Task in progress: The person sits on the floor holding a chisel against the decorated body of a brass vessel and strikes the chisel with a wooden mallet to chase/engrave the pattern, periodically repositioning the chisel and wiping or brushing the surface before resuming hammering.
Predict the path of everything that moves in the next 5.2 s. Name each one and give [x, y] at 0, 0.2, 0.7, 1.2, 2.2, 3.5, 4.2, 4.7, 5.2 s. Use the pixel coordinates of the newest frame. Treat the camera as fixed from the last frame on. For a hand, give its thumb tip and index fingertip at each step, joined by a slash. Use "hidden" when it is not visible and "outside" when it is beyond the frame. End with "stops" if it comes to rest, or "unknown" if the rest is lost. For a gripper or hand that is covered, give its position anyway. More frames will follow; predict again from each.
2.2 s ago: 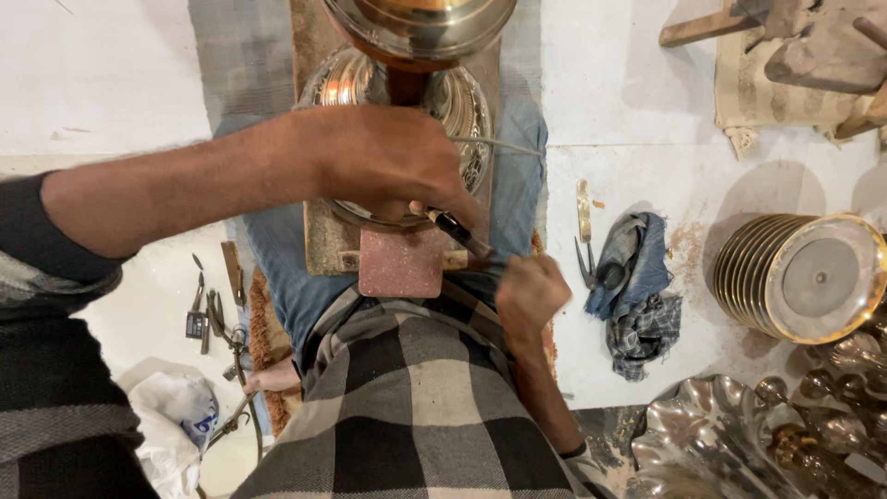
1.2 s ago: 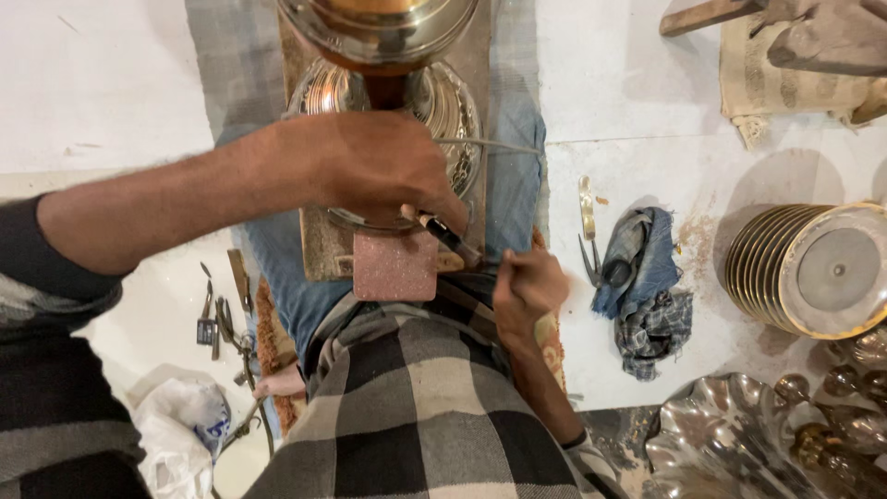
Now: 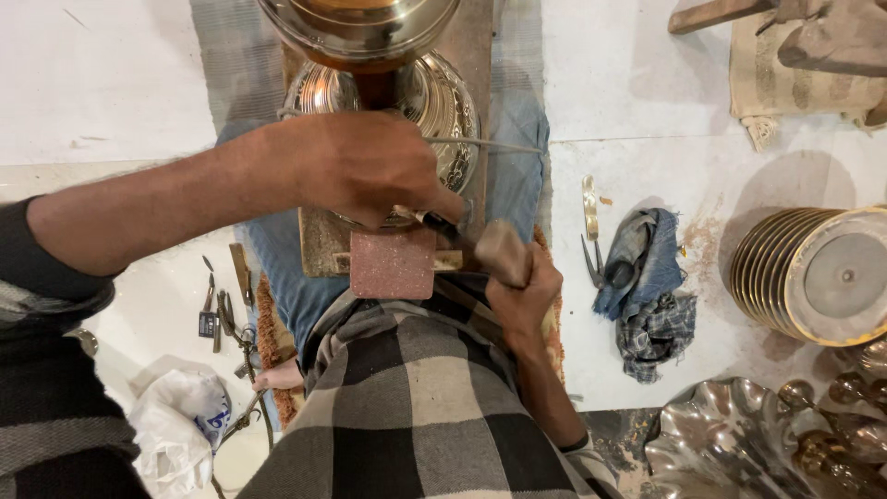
wooden mallet stick: [504, 255] [547, 295] [554, 261] [517, 219] [520, 220] [593, 258] [606, 255] [611, 261] [537, 223]
dark-handled chisel: [441, 225] [444, 229] [461, 191] [454, 196] [451, 205] [457, 213] [463, 213] [461, 210] [386, 141]
left hand: [409, 206]/[433, 212] [416, 230]/[431, 216] [428, 206]/[469, 172] [398, 191]/[445, 173] [431, 209]/[457, 185] [405, 196]/[467, 188] [415, 195]/[477, 190] [405, 198]/[474, 184] [388, 151]/[411, 134]
right hand: [488, 242]/[501, 247] [508, 248]/[519, 253] [476, 268]/[492, 264] [496, 270]/[516, 247] [526, 270]/[529, 254] [512, 255]/[525, 256] [504, 265]/[519, 264] [518, 257]/[538, 257] [500, 261]/[510, 257]

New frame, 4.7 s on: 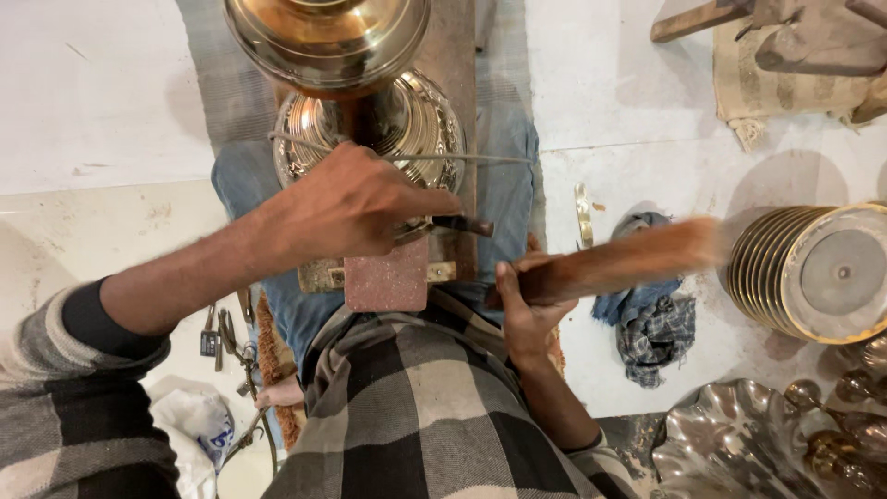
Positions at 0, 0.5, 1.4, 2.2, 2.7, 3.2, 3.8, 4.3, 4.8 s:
wooden mallet stick: [603, 266] [530, 231] [339, 158] [291, 161] [320, 196] [318, 173] [285, 175] [290, 168] [363, 177]
dark-handled chisel: [453, 222] [373, 158] hidden hidden hidden hidden hidden hidden hidden
left hand: [398, 212]/[464, 196] [377, 168]/[396, 151] [370, 228]/[340, 189] [378, 245]/[362, 208] [363, 223]/[365, 219] [362, 217]/[355, 187] [364, 221]/[349, 184] [370, 234]/[355, 185] [362, 221]/[357, 185]
right hand: [512, 265]/[532, 265] [495, 270]/[505, 266] [509, 204]/[494, 158] [464, 175]/[463, 148] [472, 199]/[472, 163] [472, 196]/[460, 141] [446, 185]/[436, 140] [452, 182]/[455, 140] [465, 175]/[479, 151]

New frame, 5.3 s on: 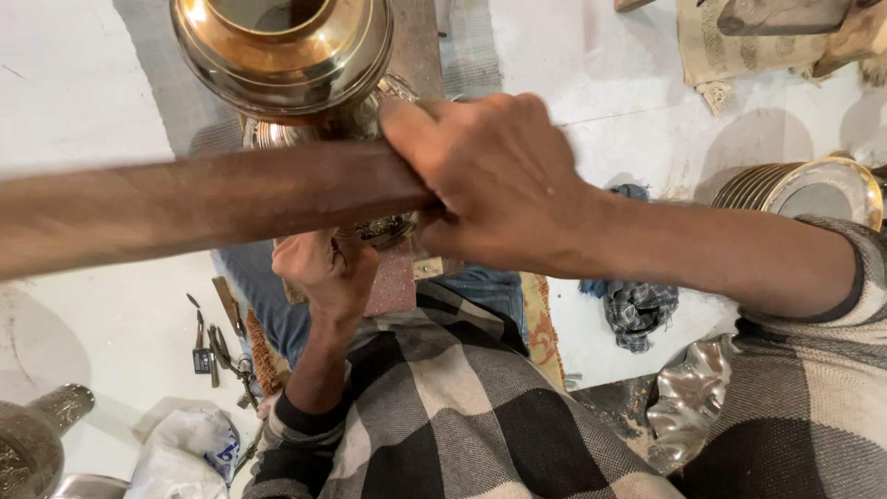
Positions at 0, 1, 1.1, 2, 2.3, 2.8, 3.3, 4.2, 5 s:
wooden mallet stick: [263, 191] [307, 161] [305, 183] [352, 185] [322, 185] [273, 187] [357, 181] [303, 182] [327, 164]
left hand: [341, 227]/[346, 202] [339, 210]/[331, 174] [336, 218]/[342, 184] [330, 214]/[332, 206] [329, 219]/[315, 192] [325, 210]/[314, 188] [331, 222]/[326, 199] [323, 209]/[322, 195] [338, 216]/[316, 163]
right hand: [406, 201]/[415, 150] [418, 167]/[433, 127] [396, 198]/[428, 133] [435, 169]/[435, 149] [386, 200]/[421, 151] [364, 234]/[403, 167] [437, 201]/[458, 160] [462, 213]/[454, 170] [446, 180]/[457, 150]

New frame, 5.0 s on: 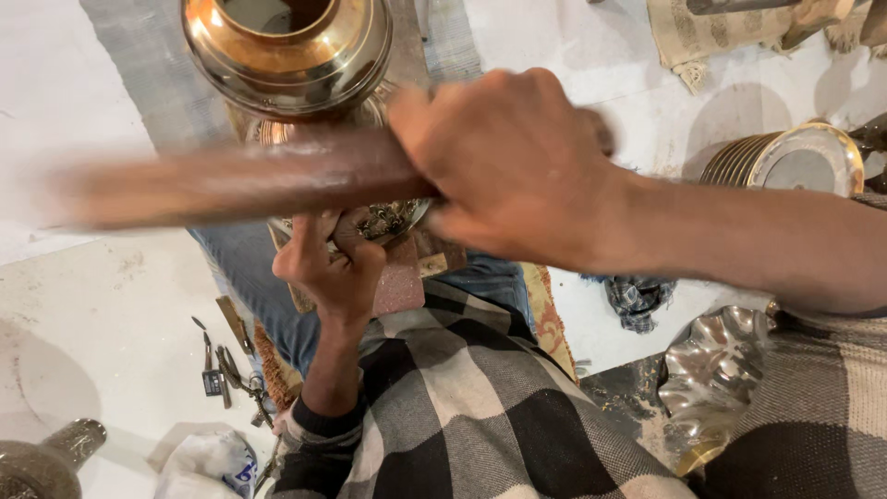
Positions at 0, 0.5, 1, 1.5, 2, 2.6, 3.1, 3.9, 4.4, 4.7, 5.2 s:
wooden mallet stick: [326, 169] [287, 183] [312, 182] [365, 173] [309, 167] [324, 166] [256, 155] [364, 198] [365, 181] [296, 200] [321, 165]
left hand: [338, 223]/[313, 172] [343, 209]/[331, 195] [331, 209]/[314, 178] [328, 206]/[318, 179] [329, 196]/[321, 174] [333, 198]/[320, 169] [322, 205]/[292, 191] [337, 210]/[341, 218] [344, 202]/[335, 184] [353, 224]/[344, 197] [330, 197]/[327, 180]
right hand: [443, 176]/[451, 145] [445, 193]/[437, 162] [442, 182]/[450, 153] [468, 164]/[474, 159] [454, 168]/[445, 138] [459, 168]/[452, 135] [412, 219]/[397, 176] [521, 207]/[495, 166] [461, 171]/[456, 140] [442, 210]/[422, 152] [478, 173]/[450, 123]

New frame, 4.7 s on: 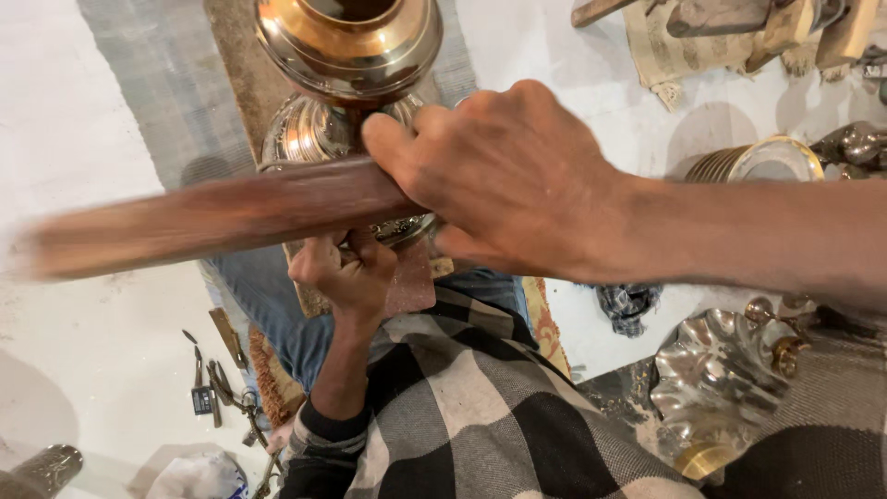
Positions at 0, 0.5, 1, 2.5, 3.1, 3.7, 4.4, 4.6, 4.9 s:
wooden mallet stick: [312, 198] [336, 165] [292, 190] [372, 170] [295, 97] [519, 163] [493, 84] [506, 93] [573, 111]
dark-handled chisel: hidden hidden hidden hidden [270, 217] [226, 273] [220, 140] [265, 180] [351, 199]
engraved brass vase: [353, 109] [353, 109] [353, 109] [353, 109] [353, 109] [353, 109] [357, 145] [369, 131] [368, 131]
left hand: [356, 229]/[348, 203] [337, 201]/[334, 184] [345, 214]/[323, 180] [347, 199]/[332, 172] [300, 206]/[273, 193] [250, 266]/[217, 252] [248, 153]/[230, 108] [297, 184]/[281, 158] [361, 197]/[351, 175]
right hand: [452, 210]/[437, 152] [487, 174]/[462, 125] [436, 187]/[426, 140] [501, 173]/[495, 140] [474, 183]/[466, 150] [462, 214]/[479, 168] [455, 143]/[461, 102] [466, 144]/[466, 114] [498, 208]/[506, 189]

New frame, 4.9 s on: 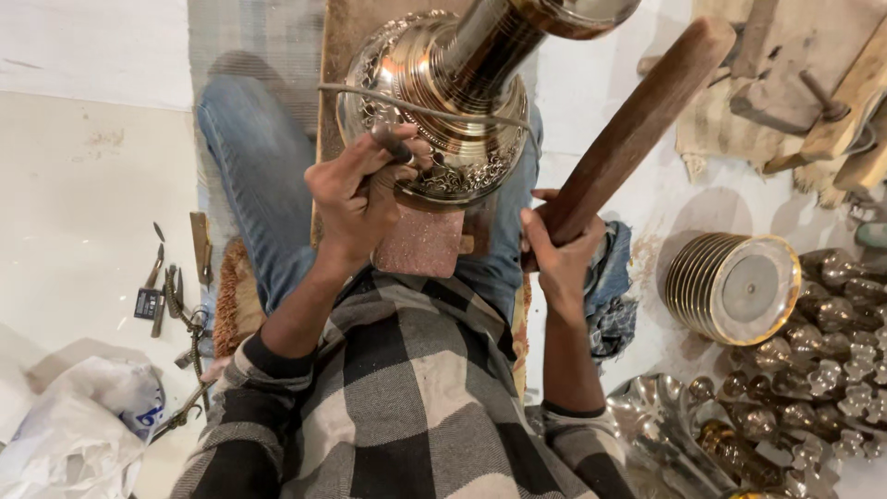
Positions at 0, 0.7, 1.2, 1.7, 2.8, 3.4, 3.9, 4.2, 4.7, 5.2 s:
wooden mallet stick: [626, 144] [394, 134] [364, 166] [447, 157] [444, 158] [475, 166] [596, 132] [542, 138] [491, 131] [483, 151]
dark-handled chisel: [396, 147] hidden hidden hidden hidden hidden [477, 164] hidden hidden hidden
left hand: [405, 149]/[408, 122] [374, 185]/[393, 161] [407, 176]/[402, 170] [412, 165]/[418, 162] [420, 191]/[414, 181] [422, 182]/[432, 171] [431, 164]/[478, 140] [445, 169]/[468, 139] [433, 168]/[458, 145] [420, 173]/[449, 145]
right hand: [523, 211]/[534, 197] [549, 203]/[547, 155] [555, 184]/[563, 160] [551, 180]/[565, 158] [565, 196]/[575, 182] [573, 200]/[583, 188] [579, 203]/[601, 185] [589, 195]/[604, 171] [588, 210]/[602, 172] [582, 197]/[600, 170]

